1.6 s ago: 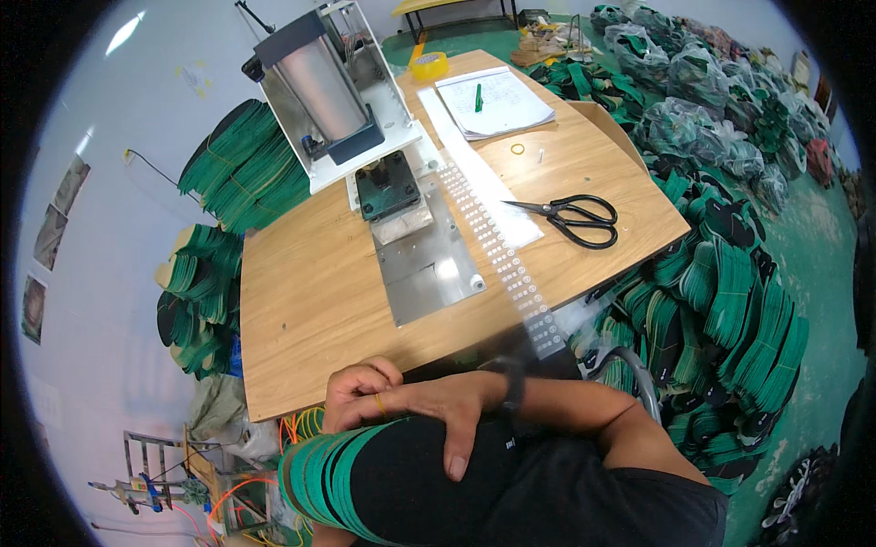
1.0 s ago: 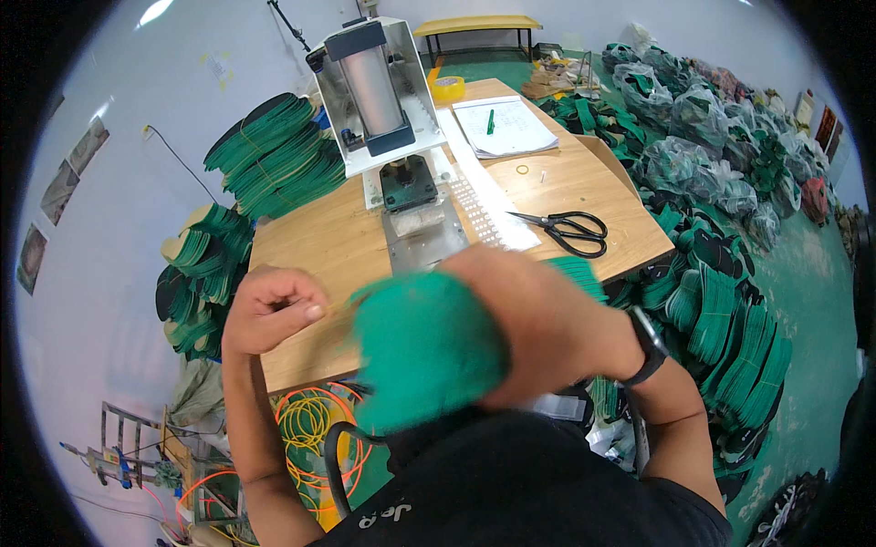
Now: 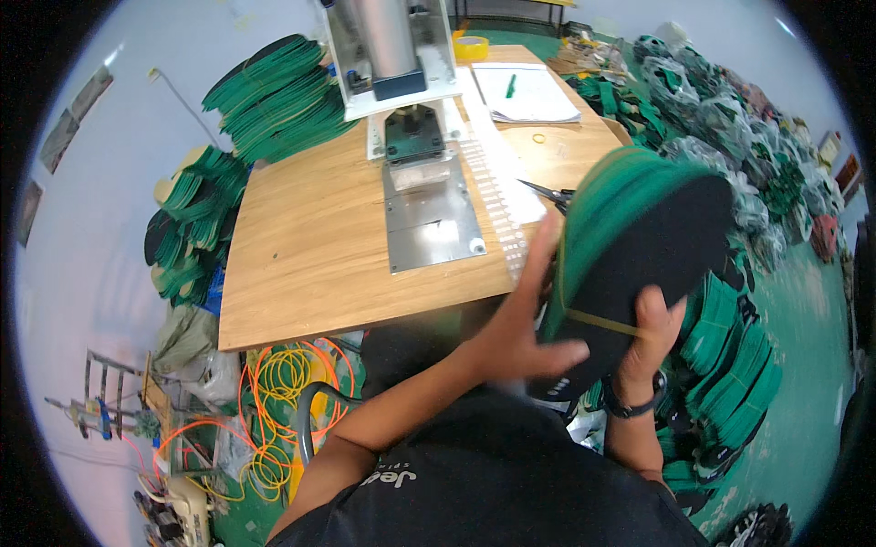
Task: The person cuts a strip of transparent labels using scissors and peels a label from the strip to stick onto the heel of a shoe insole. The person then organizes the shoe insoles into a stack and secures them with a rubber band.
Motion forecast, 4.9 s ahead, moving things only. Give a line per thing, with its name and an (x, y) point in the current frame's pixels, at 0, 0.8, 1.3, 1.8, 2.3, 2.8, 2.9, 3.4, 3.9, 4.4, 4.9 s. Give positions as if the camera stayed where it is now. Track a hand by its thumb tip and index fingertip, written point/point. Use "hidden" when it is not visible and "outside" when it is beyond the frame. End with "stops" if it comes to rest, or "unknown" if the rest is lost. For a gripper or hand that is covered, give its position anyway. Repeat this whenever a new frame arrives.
bundle of green and black insoles: (630, 267) (744, 349) hidden hidden hidden hidden hidden hidden hidden hidden hidden
yellow rubber band: (600, 321) (752, 322) hidden hidden hidden hidden hidden hidden hidden hidden hidden
banded bundle of green and tan insoles: (264, 75) (264, 75) (267, 63) (260, 94) (232, 221) (275, 253) (273, 253) (274, 257) (262, 231) (258, 218) (258, 218)
loose stack of green and black insoles: hidden hidden hidden hidden hidden hidden hidden hidden (323, 283) (383, 269) (373, 260)
left hand: (581, 347)/(541, 218) (480, 298)/(468, 302) (254, 86)/(246, 56) (252, 97)/(261, 59) (222, 184)/(226, 209) (287, 297)/(256, 261) (285, 300)/(252, 260) (282, 307)/(242, 261) (254, 242)/(249, 207) (345, 292)/(361, 242) (322, 318)/(300, 227)
right hand: (635, 280)/(684, 226) (728, 366)/(733, 340) (682, 59)/(726, 33) (626, 274)/(647, 241) (355, 246)/(361, 219) (291, 313)/(309, 251) (296, 311)/(312, 254) (312, 292)/(315, 259) (370, 315)/(350, 271) (427, 306)/(402, 255) (399, 304)/(356, 250)

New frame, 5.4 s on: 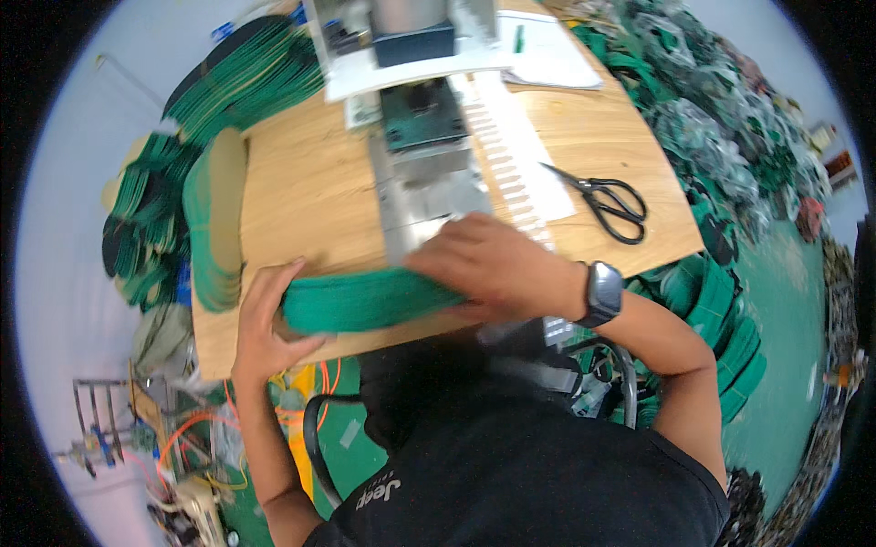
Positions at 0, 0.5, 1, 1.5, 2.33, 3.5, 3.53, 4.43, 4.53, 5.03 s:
loose stack of green and black insoles: (383, 298) (386, 288) (372, 292) (385, 270) (384, 271) (364, 211) stops
transparent label strip: (517, 202) (517, 202) (517, 202) (517, 202) (517, 202) (517, 202) (517, 202) (543, 268) (531, 267) (417, 329)
left hand: (323, 335)/(298, 266) (337, 341)/(302, 274) (337, 336)/(296, 279) (319, 293)/(306, 254) (330, 336)/(288, 250) (315, 264)/(272, 195) (314, 265)/(273, 196) (416, 273)/(420, 280) (441, 264)/(446, 276) (405, 288)/(402, 272)
right hand: (453, 310)/(409, 261) (472, 297)/(450, 235) (467, 288)/(446, 227) (467, 236)/(466, 219) (488, 284)/(479, 210) (456, 206)/(458, 162) (457, 205)/(457, 162) (528, 212)/(526, 205) (526, 253)/(520, 240) (425, 344)/(435, 310)

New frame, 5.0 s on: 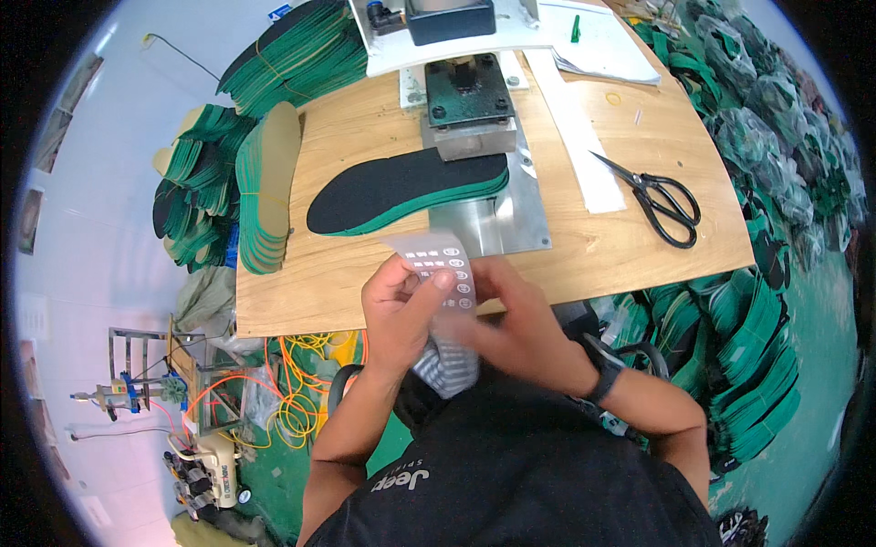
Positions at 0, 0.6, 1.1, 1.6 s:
transparent label strip: (445, 308) (443, 235) (465, 239) (490, 239)
left hand: (438, 265)/(437, 249) (410, 186)/(411, 172) (419, 186)/(412, 154) (433, 205)/(417, 150)
right hand: (450, 324)/(467, 290) (443, 211)/(442, 241) (469, 199)/(460, 217) (488, 181)/(482, 197)

